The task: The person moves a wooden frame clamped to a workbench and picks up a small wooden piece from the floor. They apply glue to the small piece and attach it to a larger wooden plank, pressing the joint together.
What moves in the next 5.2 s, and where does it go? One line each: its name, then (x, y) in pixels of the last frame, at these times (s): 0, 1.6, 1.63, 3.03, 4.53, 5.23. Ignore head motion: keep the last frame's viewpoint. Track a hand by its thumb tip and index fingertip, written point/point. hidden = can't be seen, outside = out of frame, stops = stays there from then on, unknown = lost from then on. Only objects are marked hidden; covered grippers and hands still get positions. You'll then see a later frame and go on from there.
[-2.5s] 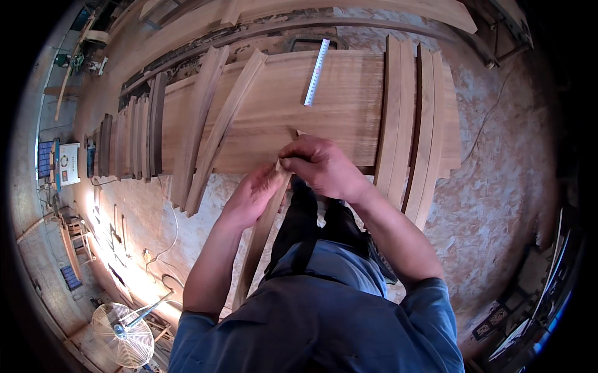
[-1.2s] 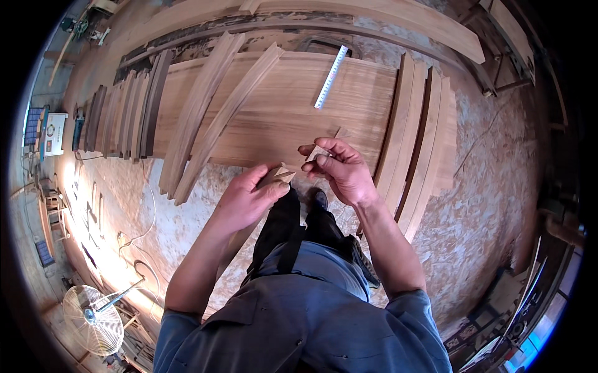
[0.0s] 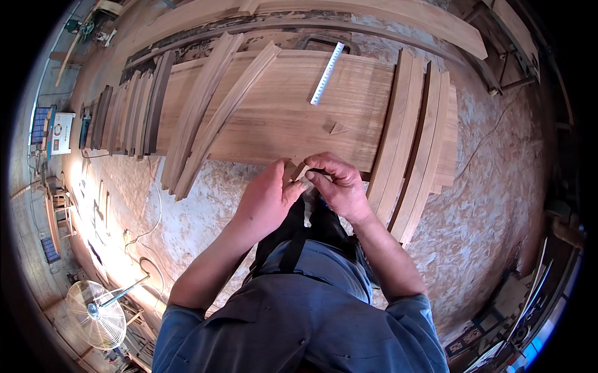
long wooden rail with notched end: (289, 173) (242, 244) (244, 236) (248, 235) (257, 236) (260, 245)
small triangular wood piece: (301, 171) (275, 165) (267, 160) (265, 162) (274, 165) (294, 167)
left hand: (301, 186)/(289, 165) (269, 170)/(267, 166) (261, 164)/(265, 165) (257, 163)/(267, 176) (261, 168)/(277, 175) (295, 190)/(294, 172)
right hand: (309, 176)/(306, 166) (302, 169)/(295, 160) (304, 164)/(297, 156) (271, 168)/(258, 155) (274, 171)/(263, 162) (304, 171)/(292, 159)

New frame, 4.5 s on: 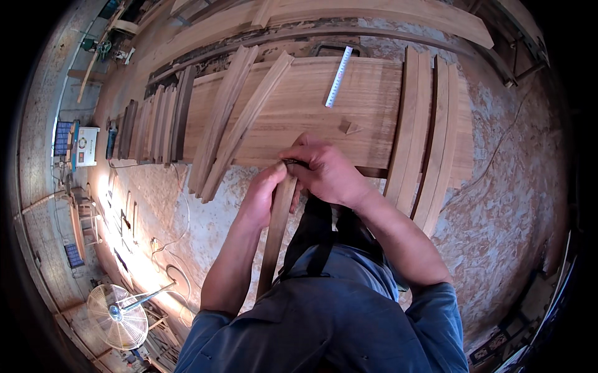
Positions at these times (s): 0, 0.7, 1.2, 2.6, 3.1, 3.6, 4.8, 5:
long wooden rail with notched end: (277, 231) (280, 240) (282, 243) (312, 190) (313, 190) (313, 188) (316, 191) (317, 192)
small triangular wood piece: (292, 163) (311, 165) (315, 167) (315, 179) stops
left hand: (280, 166)/(295, 173) (313, 187)/(312, 170) (313, 181)/(315, 168) (318, 195)/(297, 171) (319, 195)/(297, 171) (320, 193)/(298, 170) (321, 194)/(301, 174) (322, 195)/(301, 178)
right hand: (292, 168)/(281, 160) (320, 168)/(309, 157) (322, 171)/(312, 159) (324, 185)/(318, 174) stops

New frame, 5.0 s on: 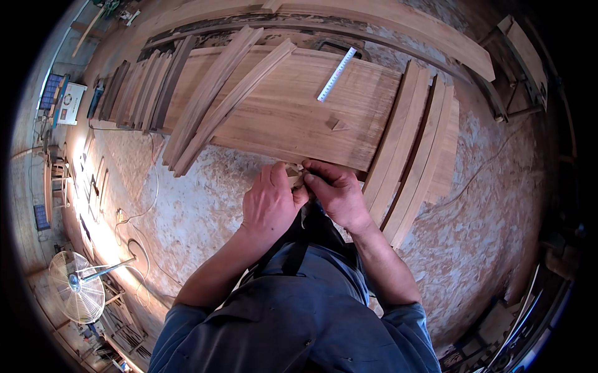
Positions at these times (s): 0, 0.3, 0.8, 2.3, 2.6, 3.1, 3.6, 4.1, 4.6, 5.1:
long wooden rail with notched end: (294, 182) (287, 188) (233, 231) outside outside outside outside outside outside outside
small triangular wood piece: (298, 168) (290, 174) (231, 224) outside outside outside outside outside outside outside
left hand: (299, 186)/(281, 165) (292, 191)/(274, 173) (238, 235)/(218, 222) outside outside outside outside outside outside outside
right hand: (306, 177)/(303, 166) (299, 183)/(296, 172) (238, 227)/(233, 217) (245, 365)/(248, 361) (246, 356)/(248, 353) (245, 348)/(247, 346) (259, 372)/(259, 369) outside outside outside

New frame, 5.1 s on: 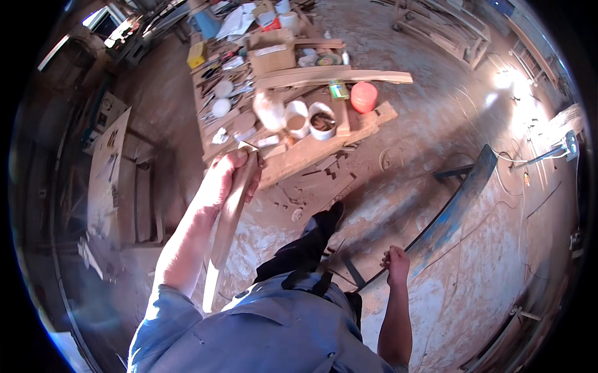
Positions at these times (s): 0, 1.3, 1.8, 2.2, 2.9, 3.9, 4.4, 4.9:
long wooden rail with notched end: (227, 228) (318, 99) (339, 125) (361, 141) (369, 187) (359, 195) (371, 158) (373, 114)
small triangular wood piece: (248, 146) (251, 65) (273, 91) (306, 107) (314, 144) (311, 165) (321, 139) (328, 109)
off-white glue bottle: (346, 58) (347, 68) (355, 50) (357, 62) (346, 118) (350, 109) (353, 60) (349, 64)
left hand: (242, 152)/(257, 163) (253, 66)/(269, 73) (274, 93)/(288, 97) (310, 111)/(323, 110) (317, 151)/(329, 149) (312, 169)/(324, 167) (321, 139)/(332, 141) (327, 107)/(338, 112)
right hand: (391, 248)/(389, 247) (351, 72)/(339, 64) (355, 52)/(350, 50) (361, 72)/(350, 73) (350, 123)/(346, 123) (355, 103)/(348, 119) (356, 65)/(353, 62) (358, 70)/(352, 68)

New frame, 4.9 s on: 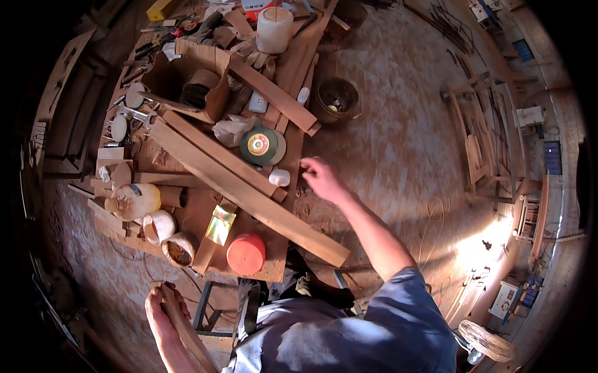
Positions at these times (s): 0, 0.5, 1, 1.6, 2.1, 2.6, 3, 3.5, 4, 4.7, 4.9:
long wooden rail with notched end: (187, 334) (190, 327) (195, 325) (195, 352) (197, 361) (199, 360) (198, 359) (198, 357) (195, 358) (171, 364) (171, 366)
small triangular wood piece: (157, 284) (164, 285) (162, 293) (161, 301) (161, 318) (162, 317) (161, 316) (160, 312) (160, 315) (171, 332) (173, 330)
white glue bottle: (304, 95) (304, 99) (303, 142) (176, 329) (167, 335) (160, 342) (161, 340) (164, 337) (162, 338) (163, 352) (164, 352)
left hand: (154, 288)/(170, 288) (161, 288)/(178, 289) (165, 275)/(182, 275) (161, 309)/(179, 311) (162, 324)/(176, 324) (164, 323)/(176, 322) (162, 322)/(174, 321) (162, 318)/(176, 319) (161, 322)/(173, 320) (175, 338)/(159, 331) (177, 336)/(163, 330)
right hand: (303, 175)/(302, 163) (308, 107)/(301, 93) (312, 141)/(306, 129) (197, 313)/(194, 302) (189, 319)/(186, 309) (184, 324)/(178, 313) (185, 322)/(180, 312) (187, 320)/(182, 312) (184, 318)/(180, 307) (192, 332)/(182, 324) (192, 332)/(182, 325)

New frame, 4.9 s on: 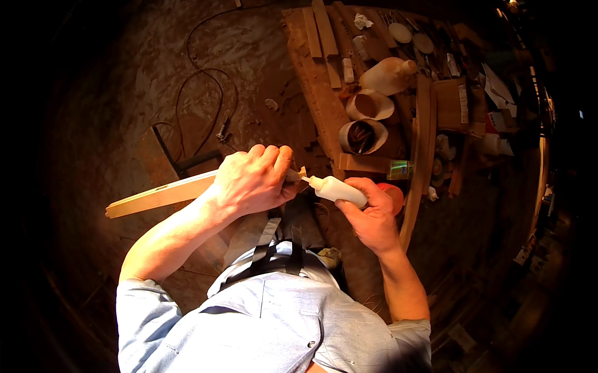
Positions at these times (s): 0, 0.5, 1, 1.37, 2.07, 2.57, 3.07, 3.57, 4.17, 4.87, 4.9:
long wooden rail with notched end: (192, 189) (188, 194) (188, 195) (188, 196) (191, 197) (206, 182) (211, 171) (294, 178) (247, 248) (265, 230) (266, 230)
small triangular wood piece: (302, 173) (301, 173) (301, 174) (301, 175) (301, 178) (305, 190) (306, 195) (302, 176) (314, 180) (327, 165) (328, 165)
white glue bottle: (339, 191) (331, 191) (328, 192) (323, 193) (332, 194) (354, 197) (356, 195) (352, 188) (352, 188) (352, 199) (350, 199)
left hand: (280, 179)/(281, 156) (285, 180)/(280, 156) (285, 181)/(280, 157) (283, 182)/(280, 161) (287, 183)/(281, 163) (289, 193)/(290, 169) (285, 190)/(295, 166) (304, 185)/(285, 180) (313, 202)/(308, 184) (322, 187)/(318, 177) (323, 188)/(320, 178)
right hand: (338, 202)/(342, 187) (330, 199)/(336, 185) (329, 201)/(335, 185) (325, 203)/(331, 186) (333, 203)/(340, 189) (354, 207)/(355, 193) (356, 202)/(356, 187) (355, 196)/(353, 178) (354, 196)/(354, 180) (347, 206)/(354, 195) (346, 206)/(354, 194)

